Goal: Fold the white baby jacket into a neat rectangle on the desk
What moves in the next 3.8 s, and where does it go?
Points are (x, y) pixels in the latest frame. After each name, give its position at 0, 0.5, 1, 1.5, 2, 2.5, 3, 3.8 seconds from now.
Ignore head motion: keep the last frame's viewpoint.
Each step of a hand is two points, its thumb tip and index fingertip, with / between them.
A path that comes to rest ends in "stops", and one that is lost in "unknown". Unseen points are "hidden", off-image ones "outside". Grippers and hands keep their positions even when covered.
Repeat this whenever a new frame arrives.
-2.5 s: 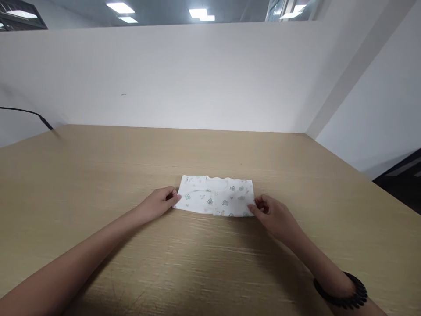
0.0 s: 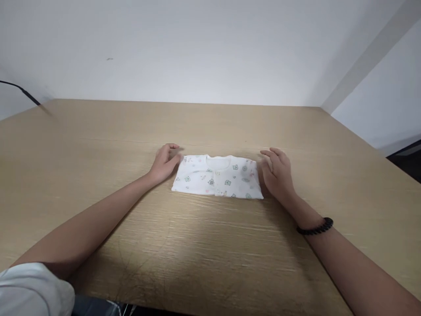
white patterned baby jacket: (218, 176) (218, 177) (218, 176) (220, 172) (186, 227) (207, 263) (203, 271) (200, 257)
left hand: (181, 156)/(179, 150) (190, 176)/(191, 149) (202, 201)/(205, 176) (191, 184)/(191, 160) (188, 205)/(191, 202) (212, 277)/(223, 270) (205, 260)/(192, 267) (205, 262)/(201, 265)
right hand: (263, 163)/(258, 154) (240, 183)/(242, 158) (239, 189)/(238, 170) (249, 182)/(254, 166) (237, 208)/(238, 217) (218, 258)/(230, 260) (200, 281)/(208, 264) (216, 259)/(217, 265)

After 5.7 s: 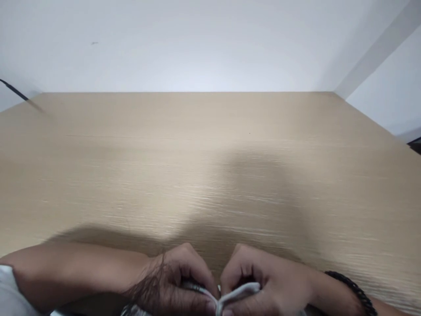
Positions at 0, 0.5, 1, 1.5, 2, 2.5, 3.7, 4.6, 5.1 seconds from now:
white patterned baby jacket: (220, 301) (223, 301) (207, 301) (209, 306) (209, 303) (215, 293) (240, 296) (241, 237) (263, 257)
left hand: outside outside/(213, 315) outside outside outside outside outside/(217, 298) (196, 226)/(197, 225) (130, 269)/(144, 254)
right hand: outside/(246, 315) outside outside (220, 315)/(222, 315) outside outside outside/(245, 261) (286, 238)/(273, 191) (385, 246)/(340, 234)

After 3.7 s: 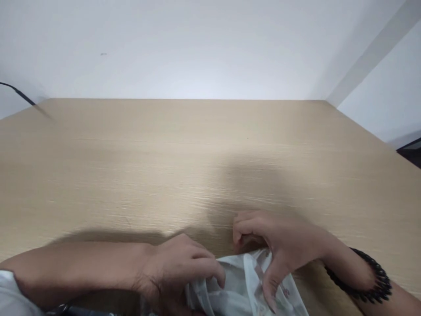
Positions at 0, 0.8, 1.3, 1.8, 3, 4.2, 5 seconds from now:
white patterned baby jacket: (240, 288) (241, 231) (260, 245) (225, 205) (224, 189) (220, 196) (220, 192)
left hand: outside/(219, 291) (200, 222)/(199, 222) (142, 256)/(153, 245) unknown
right hand: (269, 312)/(244, 256) (281, 231)/(269, 189) (360, 231)/(328, 227) (314, 155)/(307, 147) (227, 162)/(223, 161) (226, 167)/(219, 167) (221, 168)/(223, 170)

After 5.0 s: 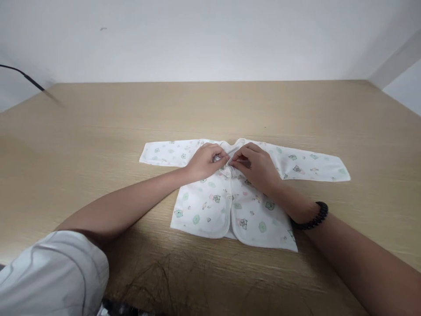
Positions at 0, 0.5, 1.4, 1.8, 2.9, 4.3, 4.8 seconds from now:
left hand: (228, 158)/(226, 165) (230, 160)/(228, 164) (228, 160)/(229, 162) (230, 161)/(229, 162) (226, 159)/(229, 161) (226, 160)/(233, 156) (226, 162)/(226, 166)

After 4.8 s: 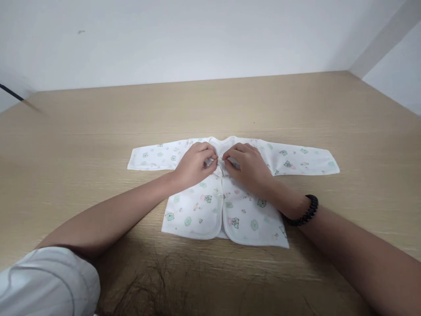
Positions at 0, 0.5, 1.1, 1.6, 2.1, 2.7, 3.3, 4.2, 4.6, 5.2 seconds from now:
left hand: (216, 161)/(216, 165) (216, 159)/(222, 160) (221, 169)/(218, 146) (213, 173)/(218, 163) (212, 174)/(213, 177) (216, 170)/(214, 175) (215, 172)/(213, 176) (214, 171)/(214, 175) (212, 175)/(211, 178) (210, 177)/(210, 177)
right hand: (227, 161)/(224, 164) (229, 161)/(220, 155) (230, 163)/(223, 163) (220, 174)/(226, 176) (222, 177)/(225, 175) (223, 172)/(221, 174) (222, 175)/(220, 175) (219, 174)/(222, 178) (223, 175)/(222, 180) (224, 172)/(222, 177)

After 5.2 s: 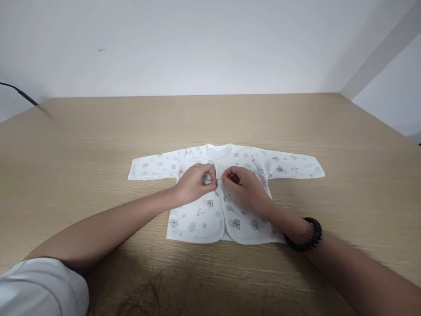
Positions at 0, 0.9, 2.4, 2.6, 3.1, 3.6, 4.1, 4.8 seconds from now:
left hand: (213, 184)/(213, 183) (215, 197)/(208, 199) (224, 201)/(220, 201) (223, 201)/(221, 200) (223, 197)/(218, 201) (218, 199)/(212, 201) (218, 197)/(221, 195) (221, 196)/(231, 177)
right hand: (226, 180)/(224, 184) (218, 205)/(232, 211) (230, 201)/(229, 202) (229, 201)/(229, 201) (229, 201)/(229, 201) (230, 201)/(230, 201) (228, 197)/(228, 200) (224, 194)/(230, 196)

